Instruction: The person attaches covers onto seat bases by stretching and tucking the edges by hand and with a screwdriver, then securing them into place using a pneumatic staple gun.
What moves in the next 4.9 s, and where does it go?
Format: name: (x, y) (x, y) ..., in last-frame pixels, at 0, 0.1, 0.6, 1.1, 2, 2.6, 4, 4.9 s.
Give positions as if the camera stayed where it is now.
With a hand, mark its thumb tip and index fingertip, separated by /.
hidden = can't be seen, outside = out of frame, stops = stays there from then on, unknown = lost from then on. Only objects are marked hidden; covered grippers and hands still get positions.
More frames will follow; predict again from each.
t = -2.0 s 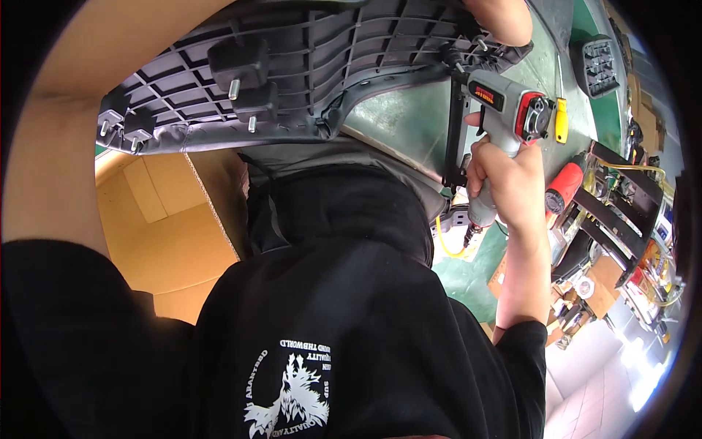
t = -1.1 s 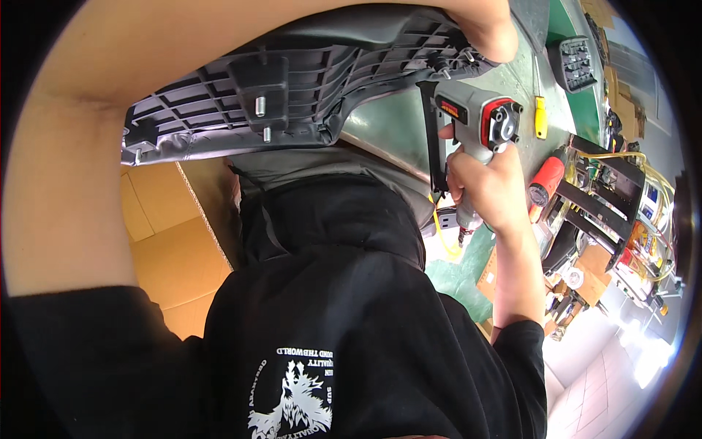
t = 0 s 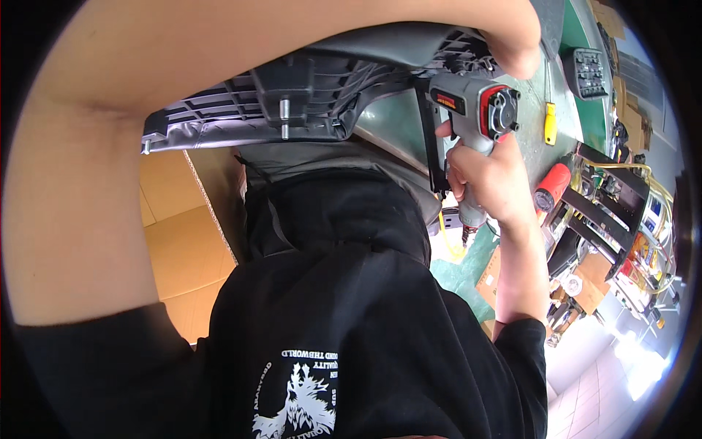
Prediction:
grey and red pneumatic staple gun: (465, 132) (461, 128) (504, 168) (508, 158) stops
black seat with ribbed base: (324, 82) (318, 86) (314, 72) (321, 16) (547, 51) (569, 82) (573, 38) (589, 54)
black seat with ribbed base: (588, 74) (588, 74) (588, 74) (588, 74) (588, 74) (588, 74) (603, 95) (640, 140)
left hand: (446, 42)/(432, 30) (440, 38)/(426, 27) (476, 55)/(461, 38) outside (568, 9)/(561, 7) (471, 88)/(471, 59) (397, 61)/(417, 55) (395, 65)/(415, 57)
right hand: (454, 157)/(439, 137) (453, 152)/(441, 138) (500, 188)/(500, 170) (490, 164)/(507, 152) (541, 164)/(548, 118) (561, 122)/(570, 106) (581, 105)/(569, 104) (577, 63)/(562, 65)

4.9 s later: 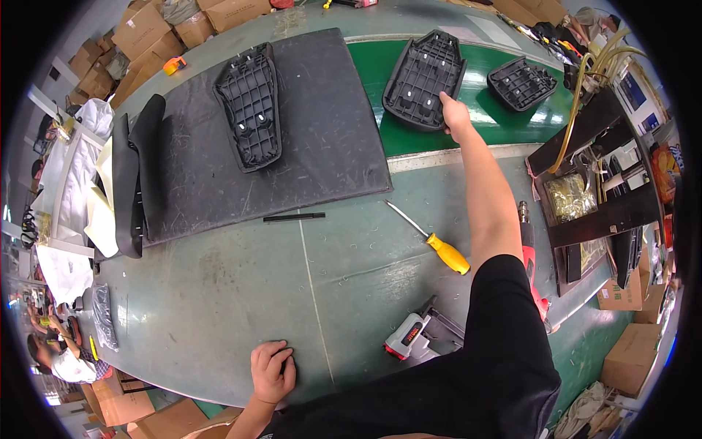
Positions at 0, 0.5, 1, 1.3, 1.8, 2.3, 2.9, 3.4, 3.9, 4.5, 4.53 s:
black seat with ribbed base: (424, 80) (439, 69) (442, 82) stops
black seat with ribbed base: (249, 108) (249, 108) (249, 108) (238, 112) (233, 123) (269, 110) (395, 69) (392, 70) (409, 55) (456, 32) (459, 30)
right hand: (440, 95)/(440, 112) (434, 87)/(437, 100) (291, 127)/(306, 133) (273, 127)/(275, 144) (282, 148)/(283, 142) (339, 149)/(330, 140) (399, 107)/(394, 100) (393, 106)/(392, 95) (402, 91)/(402, 81) (445, 83)/(439, 69) (445, 82)/(440, 68)

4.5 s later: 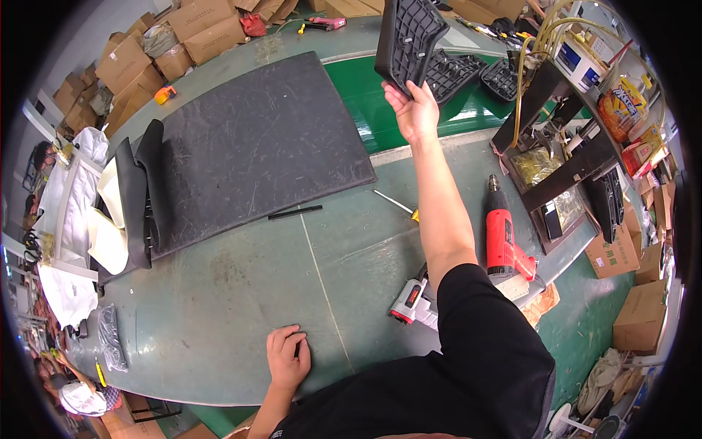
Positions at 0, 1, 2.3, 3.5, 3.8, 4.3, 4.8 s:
black seat with ribbed base: (410, 41) (386, 85) (399, 118) stops
black seat with ribbed base: (134, 202) (134, 202) (126, 213) (275, 336) (293, 340) (293, 335) (294, 351)
left hand: (301, 341)/(300, 337) (303, 341)/(302, 336) (128, 234)/(117, 235) (327, 405)/(331, 388) (276, 372)/(290, 364) (245, 334)/(252, 318) (260, 361)/(253, 333)
right hand: (407, 84)/(401, 73) (379, 122)/(394, 111) (383, 352)/(376, 350) (320, 356)/(307, 317) (343, 357)/(338, 318) (354, 354)/(350, 322) (362, 362)/(352, 331)

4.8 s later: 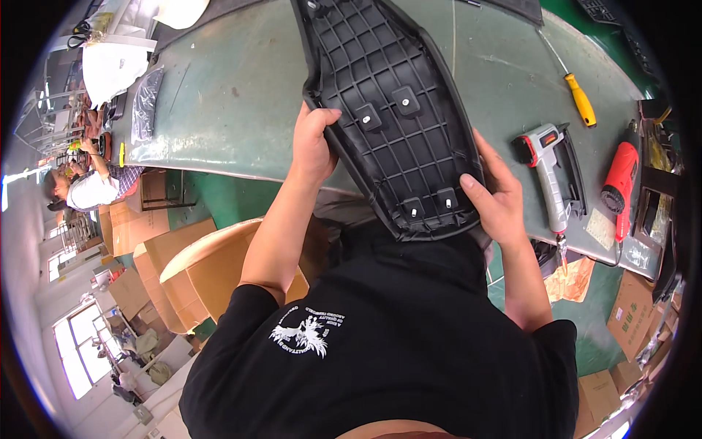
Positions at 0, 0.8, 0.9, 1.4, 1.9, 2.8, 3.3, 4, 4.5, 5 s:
black seat with ribbed base: (389, 115) (364, 144) (364, 147) (313, 149) (360, 192) (391, 158) (391, 169) (365, 141) (363, 154) (338, 113)
left hand: (332, 113)/(339, 81) (230, 177)/(272, 127) (228, 188)/(274, 135) (220, 200)/(258, 133) (224, 149)/(260, 101) (280, 111)/(296, 94) (272, 128)/(287, 108) (264, 139)/(277, 100) (259, 148)/(273, 106) (239, 117)/(283, 83)
right hand: (462, 178)/(469, 134) (490, 247)/(501, 192) (491, 248)/(502, 196) (480, 253)/(491, 212) (448, 244)/(454, 170) (507, 160)/(469, 144) (516, 169)/(500, 137) (526, 168)/(527, 146) (522, 160)/(499, 136) (513, 152)/(492, 134)

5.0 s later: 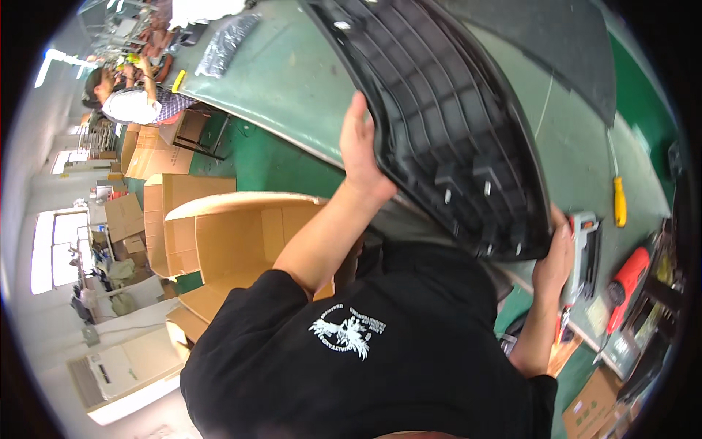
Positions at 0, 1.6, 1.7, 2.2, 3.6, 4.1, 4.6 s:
black seat with ribbed base: (455, 137) (614, 191) (597, 237) (592, 239) (516, 160) (542, 181) (546, 190)
left hand: (356, 96)/(407, 87) (452, 288)/(510, 164) (531, 211)/(566, 142) (531, 160)/(593, 168) (428, 116)/(464, 123) (507, 180)/(507, 131) (503, 223)/(524, 133)
right hand: (560, 223)/(545, 203) (589, 336)/(587, 240) (624, 306)/(615, 228) (633, 308)/(631, 231) (581, 227)/(572, 181) (591, 208)/(561, 174) (593, 220)/(565, 186)

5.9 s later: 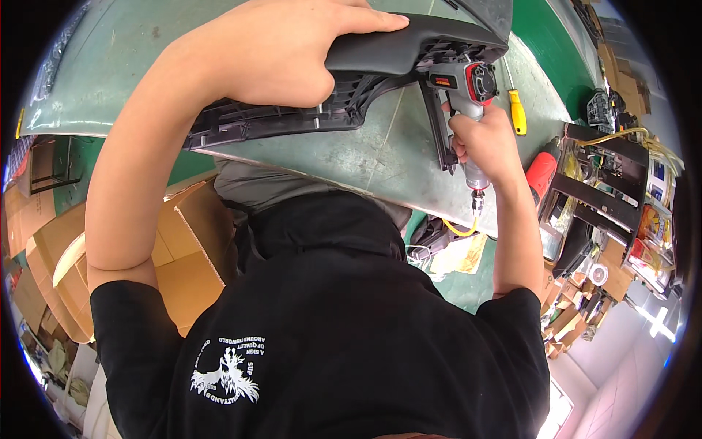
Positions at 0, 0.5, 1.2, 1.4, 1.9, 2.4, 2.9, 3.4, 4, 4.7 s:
grey and red pneumatic staple gun: (461, 108) (475, 137) (475, 170) (478, 164) (470, 145) (496, 191) (485, 179) (497, 192) (497, 192) hidden
black seat with ribbed base: (346, 79) (365, 76) (352, 99) (348, 97) (343, 87) (331, 41) (346, 47) (312, 39) (287, 36) (345, 198)
left hand: (327, 82)/(389, 23) (315, 65)/outside (252, 87)/(361, 59) (253, 84)/(363, 54) (265, 66)/(372, 45) outside (276, 27)/outside (144, 113)/(149, 109) (171, 93)/(179, 89) unknown
right hand: (456, 122)/(445, 111) (468, 150)/(460, 137) (467, 188)/(460, 181) (471, 184)/(464, 166) (465, 165)/(460, 163) (489, 203)/(499, 198) (470, 195)/(492, 180) (435, 153)/(430, 135) (397, 140)/(388, 125) unknown

